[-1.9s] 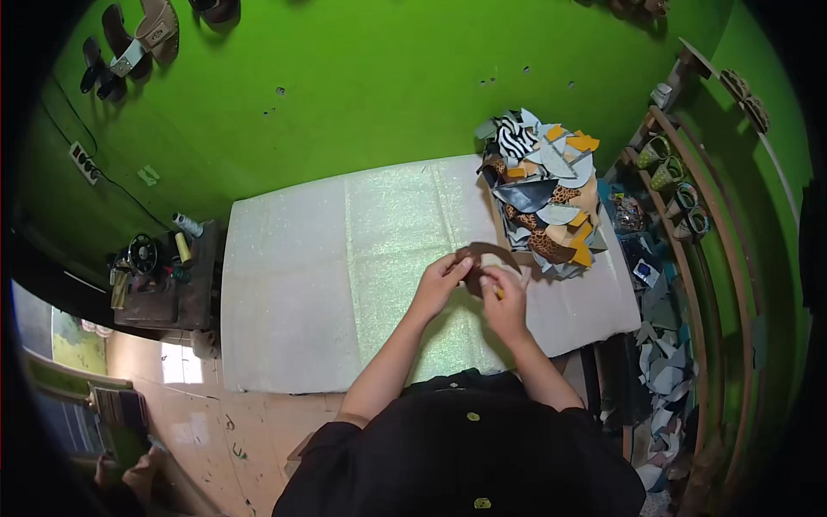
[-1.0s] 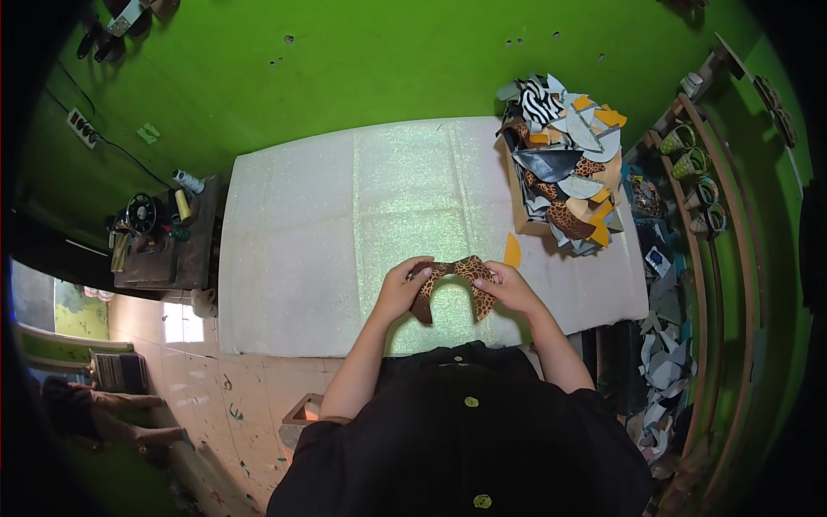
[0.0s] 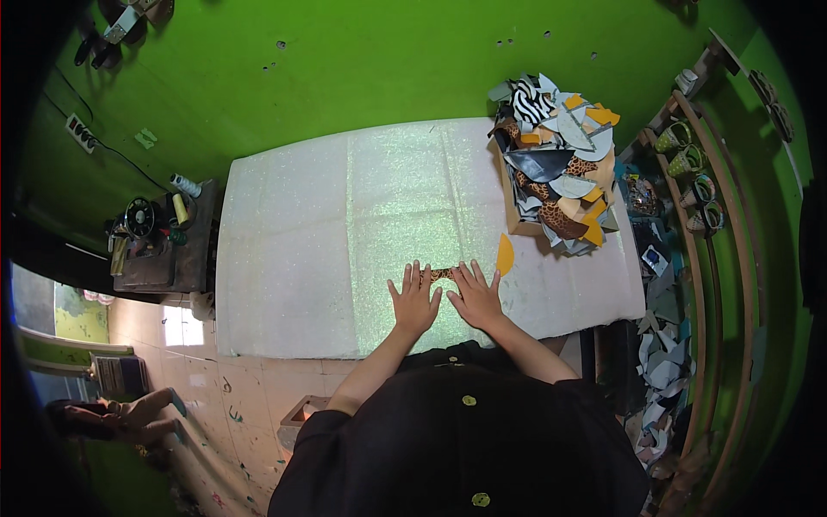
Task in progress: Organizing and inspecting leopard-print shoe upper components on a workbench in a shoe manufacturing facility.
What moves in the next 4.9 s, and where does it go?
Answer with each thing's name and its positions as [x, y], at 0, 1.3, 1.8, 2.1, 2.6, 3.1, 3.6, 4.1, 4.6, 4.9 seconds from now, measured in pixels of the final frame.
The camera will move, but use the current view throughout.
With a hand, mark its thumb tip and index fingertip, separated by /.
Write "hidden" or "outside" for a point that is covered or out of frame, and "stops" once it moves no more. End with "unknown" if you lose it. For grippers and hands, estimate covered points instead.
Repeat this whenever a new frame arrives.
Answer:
leopard-print U-shaped shoe upper: [561, 220] [577, 170] [442, 246] [421, 301] [442, 277] [443, 275] [445, 275] [449, 273] [461, 283] [461, 283]
left hand: [440, 290]/[425, 268] [458, 227]/[455, 224] [427, 255]/[428, 250] [416, 287]/[422, 281] [422, 275]/[417, 273] [431, 282]/[419, 264] [439, 291]/[438, 270] [436, 286]/[434, 266] [424, 269]/[419, 266] [407, 269]/[393, 256]
right hand: [452, 294]/[455, 270] [577, 190]/[584, 178] [464, 273]/[462, 254] [440, 311]/[430, 293] [466, 270]/[468, 266] [460, 277]/[470, 266] [452, 298]/[455, 273] [456, 293]/[461, 268] [537, 175]/[537, 169] [504, 146]/[508, 127]

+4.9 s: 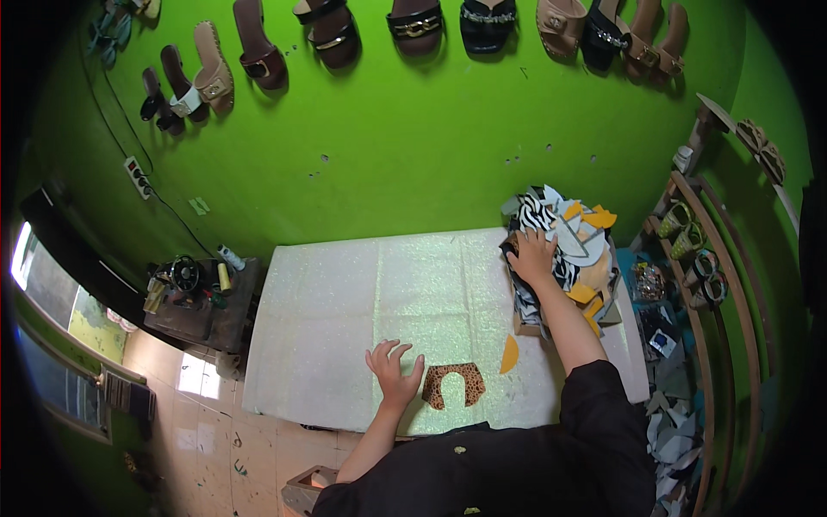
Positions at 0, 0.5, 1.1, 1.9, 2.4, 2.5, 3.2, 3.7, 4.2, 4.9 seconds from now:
leopard-print U-shaped shoe upper: hidden [533, 230] [519, 268] [508, 359] [463, 353] [465, 358] [440, 343] [451, 368] [453, 370] [458, 369]
left hand: [420, 361]/[409, 349] [414, 350]/[406, 337] [479, 332]/[468, 310] [489, 356]/[489, 350] [464, 363]/[467, 357] [464, 367]/[468, 360] [415, 344]/[411, 332] [430, 364]/[424, 362] [434, 370]/[426, 371] [449, 386]/[447, 367]
right hand: [513, 255]/[516, 237] [539, 228]/[537, 216] [543, 269]/[537, 250] [534, 374]/[537, 356] [526, 360]/[534, 339] [493, 363]/[495, 337] [457, 353]/[459, 353] [470, 370]/[477, 371] [470, 377]/[478, 380] [454, 398]/[465, 370]

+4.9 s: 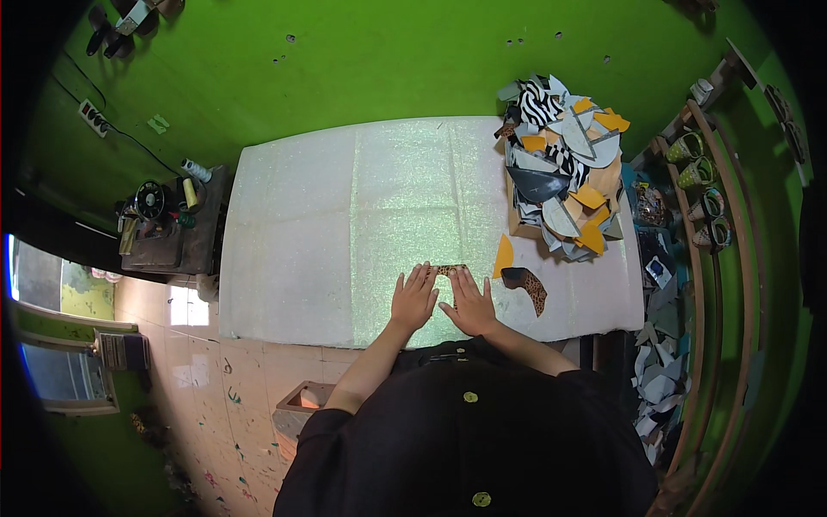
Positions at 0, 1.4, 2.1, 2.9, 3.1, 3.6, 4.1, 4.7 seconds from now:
leopard-print U-shaped shoe upper: [446, 271] [462, 301] hidden hidden hidden hidden hidden hidden
leopard-print U-shaped shoe upper: [527, 286] [466, 275] [441, 271] [447, 272] [444, 270] [444, 270] [442, 268] [452, 281]
left hand: [436, 292]/[434, 269] [464, 285]/[466, 265] [421, 266]/[416, 266] [434, 285]/[437, 268] [435, 291]/[440, 270] [436, 291]/[433, 268] [428, 291]/[428, 267] [442, 265]/[438, 257]
right hand: [442, 305]/[453, 273] [471, 281]/[465, 272] [457, 279]/[463, 262] [457, 288]/[458, 267] [452, 295]/[449, 273] [451, 297]/[453, 272] [456, 293]/[456, 270] [508, 261]/[510, 247]

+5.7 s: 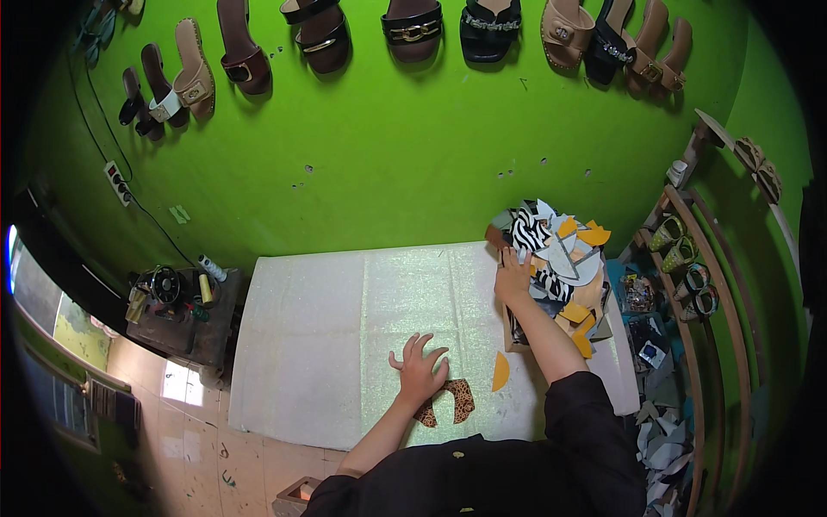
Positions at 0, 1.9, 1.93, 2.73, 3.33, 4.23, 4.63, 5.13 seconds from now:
leopard-print U-shaped shoe upper: [498, 238] [523, 396] [522, 396] [463, 386] [452, 401] [449, 390] stops
grey-green leather piece: hidden [507, 375] [507, 375] [557, 323] [565, 298] stops
left hand: [446, 363]/[446, 353] [494, 370]/[496, 371] [492, 370]/[493, 371] [439, 371]/[448, 363] [439, 378]/[434, 381] [424, 386]/[415, 378] [425, 389]/[409, 372] [431, 407]/[430, 386]
right hand: [502, 273]/[504, 262] [510, 387]/[507, 377] [509, 386]/[507, 379] [569, 319]/[568, 309] [454, 388]/[455, 379] [461, 388]/[469, 393] [463, 388]/[471, 385] [453, 408]/[455, 386]

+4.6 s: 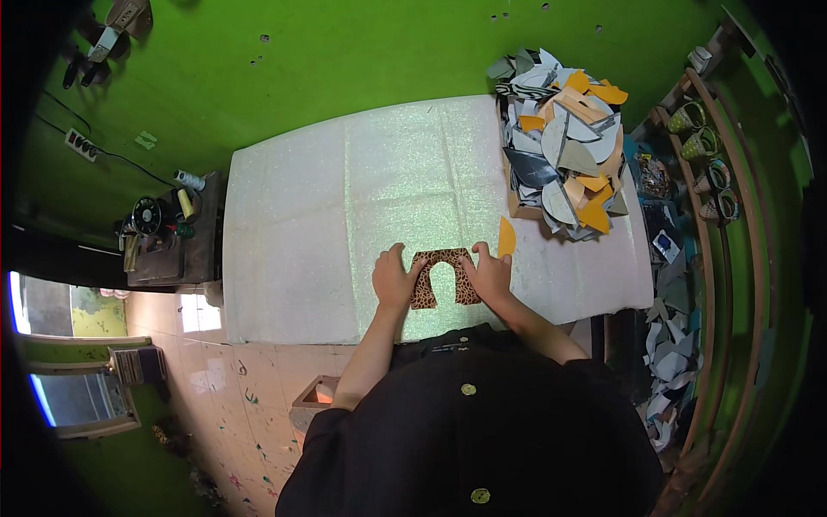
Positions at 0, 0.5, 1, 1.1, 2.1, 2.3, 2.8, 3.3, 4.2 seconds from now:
leopard-print U-shaped shoe upper: [443, 258] [440, 258] [460, 291] [460, 291] [460, 291] [460, 291] [460, 291] [460, 291] hidden
leopard-print U-shaped shoe upper: hidden hidden hidden hidden [553, 140] [499, 224] [473, 249] [455, 260] [440, 266]
left hand: [421, 262]/[402, 244] [429, 283]/[427, 258] [449, 249]/[450, 224] [457, 243]/[460, 218] [464, 228]/[462, 207] [480, 235]/[463, 195] [463, 248]/[460, 234] [443, 244]/[439, 240] [424, 257]/[412, 262]
right hand: [463, 260]/[473, 256] [454, 284]/[455, 257] [522, 207]/[518, 198] [536, 198]/[533, 187] [562, 138]/[564, 137] [514, 184]/[517, 187] [504, 223]/[511, 208] [468, 242]/[468, 238] [461, 261]/[473, 265]

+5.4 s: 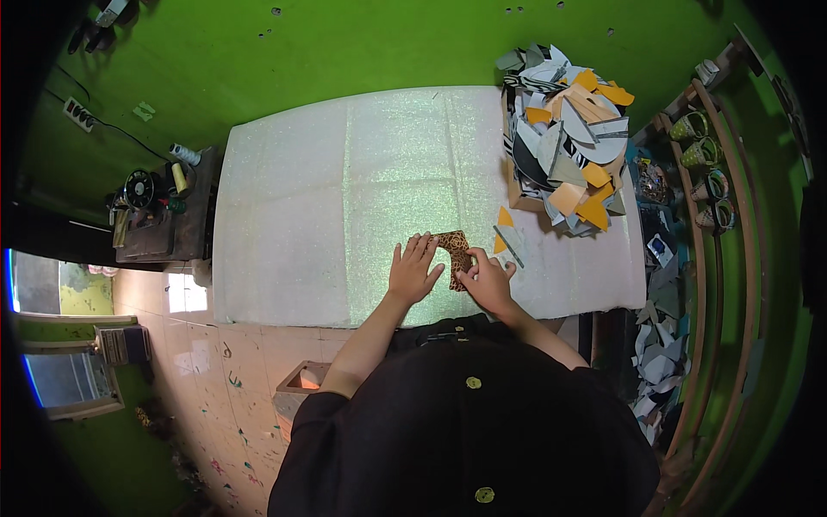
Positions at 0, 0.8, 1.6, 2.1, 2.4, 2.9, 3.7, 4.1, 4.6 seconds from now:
leopard-print U-shaped shoe upper: hidden hidden hidden hidden hidden hidden [611, 180] [615, 177] [630, 188]
left hand: [441, 267]/[434, 239] [436, 283]/[432, 248] [436, 285]/[436, 261] [445, 243]/[447, 229] [489, 242]/[493, 227] [572, 240]/[582, 222] [576, 234]/[583, 218] [597, 216]/[608, 201] [623, 215]/[632, 193]
right hand: [458, 277]/[468, 255] [453, 283]/[453, 255] [453, 271]/[459, 242] [526, 230]/[543, 211] [578, 232]/[589, 221] [606, 181]/[617, 166] [614, 175]/[615, 175] [624, 168]/[623, 167] [629, 181]/[626, 178]

